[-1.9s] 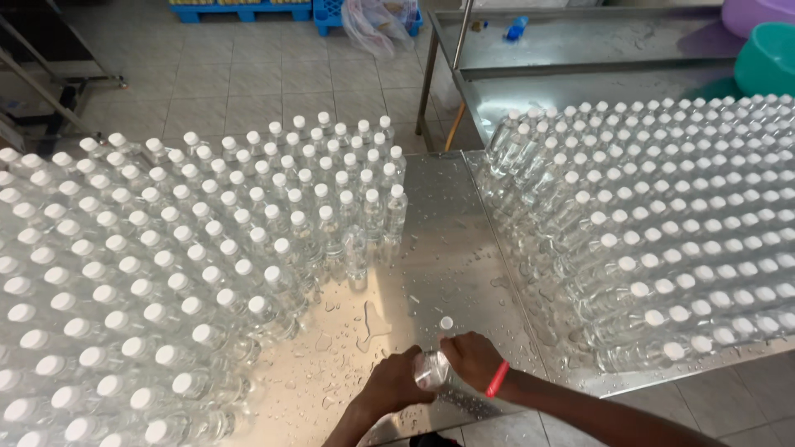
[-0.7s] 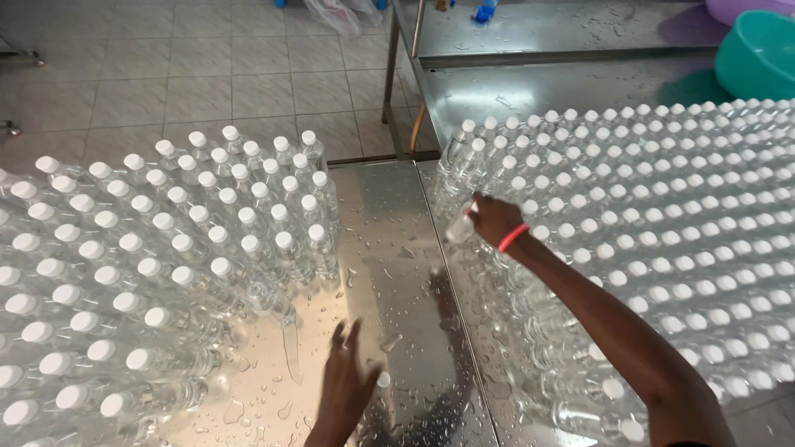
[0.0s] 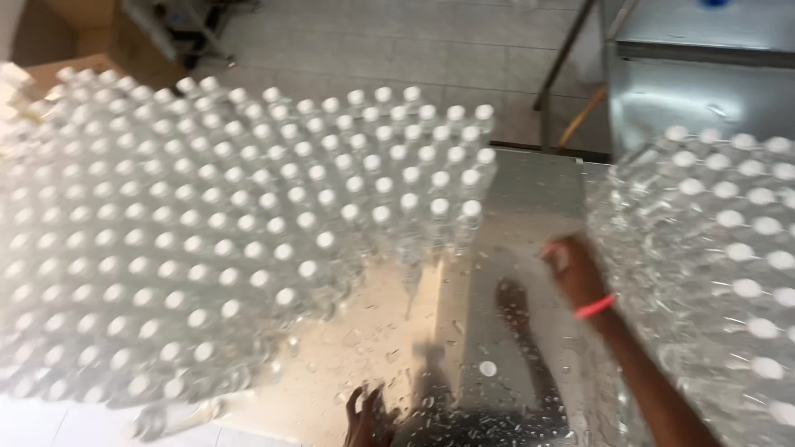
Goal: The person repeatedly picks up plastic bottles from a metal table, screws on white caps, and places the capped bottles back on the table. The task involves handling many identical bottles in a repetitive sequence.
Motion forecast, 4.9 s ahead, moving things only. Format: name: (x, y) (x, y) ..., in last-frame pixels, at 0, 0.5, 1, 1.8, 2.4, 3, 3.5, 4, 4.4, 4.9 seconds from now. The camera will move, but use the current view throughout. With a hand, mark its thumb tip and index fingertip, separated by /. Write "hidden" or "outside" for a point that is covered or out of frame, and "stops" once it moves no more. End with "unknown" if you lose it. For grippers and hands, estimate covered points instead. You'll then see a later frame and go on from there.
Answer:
clear plastic bottle with white cap: (301, 308) (301, 308) (382, 360) (403, 369) (374, 370) (389, 406) outside outside (495, 386) (600, 294)
left hand: (400, 427)/(381, 389) outside/(315, 415) (331, 444)/(318, 410) (357, 438)/(353, 405) (403, 420)/(378, 352) (401, 433)/(403, 383) outside outside (487, 417)/(521, 386) (531, 362)/(524, 300)
right hand: (543, 260)/(551, 255) (286, 323)/(324, 295) (382, 366)/(381, 352) (394, 371)/(397, 369) (357, 418)/(388, 359) (411, 429)/(421, 397) outside outside (556, 408)/(559, 441) (616, 277)/(623, 269)

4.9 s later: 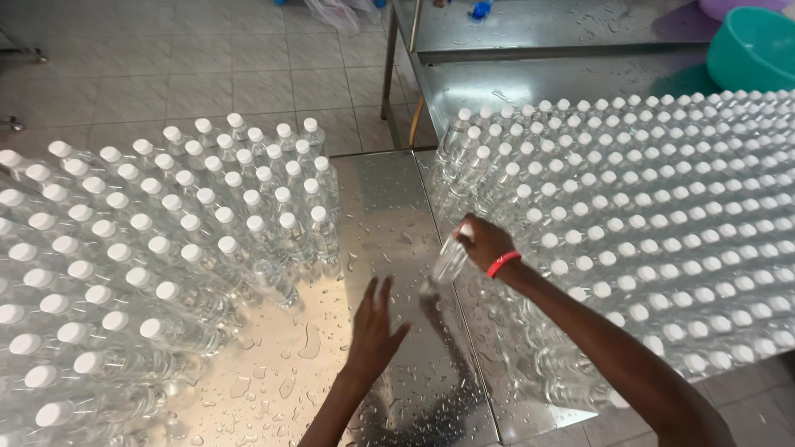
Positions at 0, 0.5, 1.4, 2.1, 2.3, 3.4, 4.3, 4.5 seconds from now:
clear plastic bottle with white cap: (450, 258) (478, 195) hidden hidden hidden hidden hidden hidden
clear plastic bottle with white cap: (196, 307) (196, 307) (232, 353) (285, 379) (284, 380) (291, 441) outside (346, 419)
left hand: (410, 336)/(389, 284) (313, 435)/(289, 425) outside (283, 434)/(267, 405) (299, 409)/(272, 382) outside/(309, 427) outside outside/(362, 399)
right hand: (456, 241)/(460, 232) (479, 177)/(493, 155) (213, 383)/(242, 340) (275, 404)/(303, 370) (279, 411)/(304, 375) outside/(345, 425) outside (387, 384)/(402, 399)

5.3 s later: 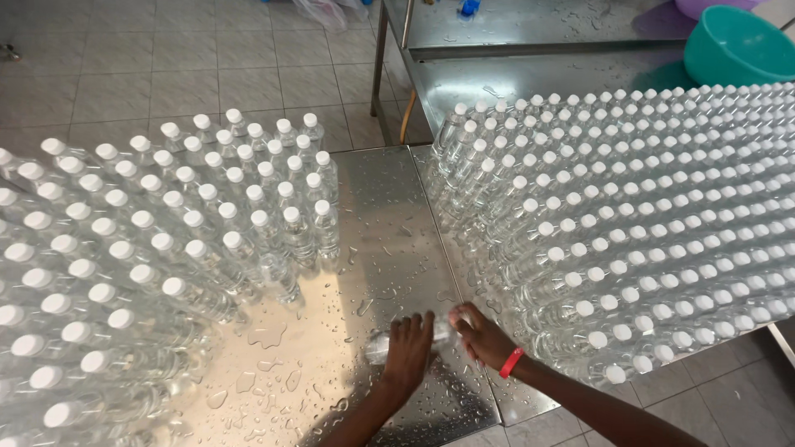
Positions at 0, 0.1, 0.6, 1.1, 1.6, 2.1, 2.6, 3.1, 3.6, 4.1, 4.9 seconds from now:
clear plastic bottle with white cap: (414, 338) (426, 316) (479, 213) hidden hidden hidden hidden hidden hidden hidden hidden
clear plastic bottle with white cap: (327, 235) (327, 235) (327, 235) (327, 235) (330, 343) (290, 424) (306, 437) outside outside (403, 361) (488, 238)
left hand: (429, 355)/(431, 319) (449, 337)/(434, 293) (362, 391)/(335, 353) (363, 426)/(335, 385) (336, 404)/(306, 372) outside/(302, 418) outside/(310, 436) outside outside (423, 378)/(425, 340) (353, 404)/(324, 370)
right hand: (457, 326)/(454, 326) (459, 301)/(457, 295) (484, 195)/(493, 188) (311, 251)/(326, 211) (322, 371)/(336, 337) (341, 398)/(302, 392) outside/(334, 411) outside outside/(410, 420) (447, 340)/(455, 353) (492, 221)/(504, 208)

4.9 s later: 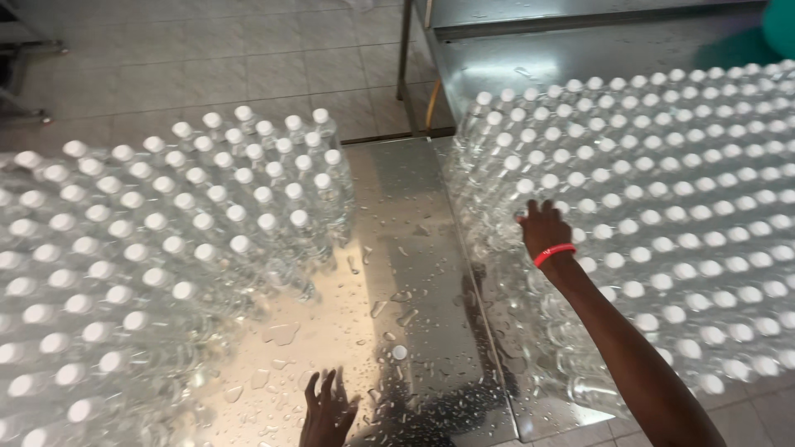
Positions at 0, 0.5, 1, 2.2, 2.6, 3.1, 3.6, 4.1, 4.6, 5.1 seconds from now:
clear plastic bottle with white cap: (329, 207) (329, 207) (364, 294) (309, 396) (329, 429) (274, 361) (307, 388) (319, 408) (333, 412) (371, 418)
right hand: (516, 224)/(531, 210) (314, 215)/(341, 181) (362, 289)/(361, 281) (361, 384)/(315, 377) (376, 409)/(348, 400) (417, 405)/(418, 386) (349, 406)/(327, 372) (360, 391)/(355, 375) (369, 376)/(408, 405) (394, 392)/(415, 407)

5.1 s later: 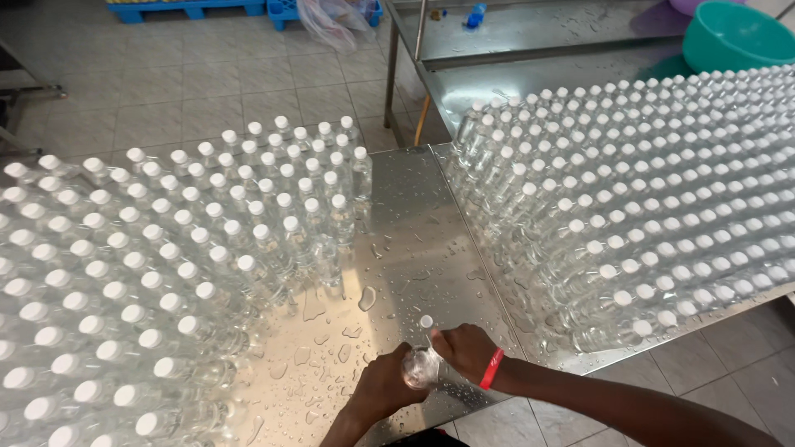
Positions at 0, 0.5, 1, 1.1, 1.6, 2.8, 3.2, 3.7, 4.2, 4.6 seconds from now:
clear plastic bottle with white cap: (416, 369) (423, 359) (488, 295) (498, 276) hidden hidden hidden hidden hidden hidden
clear plastic bottle with white cap: (342, 225) (342, 225) (342, 225) (342, 225) (342, 225) (384, 325) (380, 329) (378, 335) (363, 312) (362, 317)
left hand: (432, 404)/(417, 375) (440, 377)/(443, 342) (508, 332)/(486, 281) (482, 321)/(460, 272) (394, 386)/(356, 360) (366, 398)/(346, 368) (380, 406)/(362, 374) (382, 400)/(366, 369) (394, 350)/(351, 316) (391, 349)/(359, 315)
right hand: (434, 345)/(452, 361) (473, 347)/(480, 368) (510, 289)/(513, 287) (515, 260)/(521, 260) (530, 236)/(543, 216) (374, 328)/(388, 316) (372, 334)/(385, 322) (370, 338)/(384, 323) (360, 360)/(378, 314) (362, 363)/(378, 311)

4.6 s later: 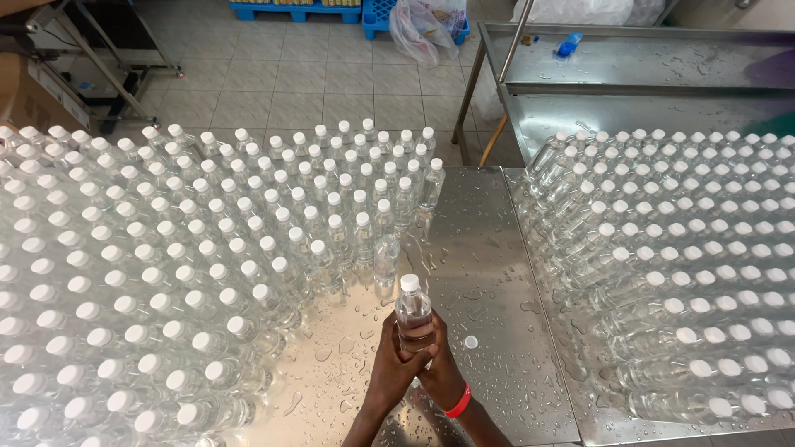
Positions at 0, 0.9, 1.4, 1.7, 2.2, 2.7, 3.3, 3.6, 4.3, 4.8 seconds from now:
clear plastic bottle with white cap: (414, 317) (432, 378) (449, 390) (449, 432) (504, 385) (586, 314) hidden hidden hidden hidden
clear plastic bottle with white cap: (431, 186) (431, 186) (431, 186) (431, 186) (431, 186) (431, 186) (431, 186) (437, 189) (412, 335) (400, 340)
left hand: (438, 355)/(410, 314) (441, 413)/(434, 381) (447, 426)/(448, 394) outside (491, 409)/(524, 378) (478, 358)/(473, 322) (418, 411)/(392, 373) unknown
right hand: (405, 361)/(429, 315) (457, 370)/(479, 374) (474, 366)/(496, 391) (502, 438)/(510, 431) (556, 387)/(545, 395) (603, 300)/(611, 303) (520, 291)/(526, 267) (423, 213)/(450, 176) (402, 340)/(398, 341) (390, 341)/(386, 344)

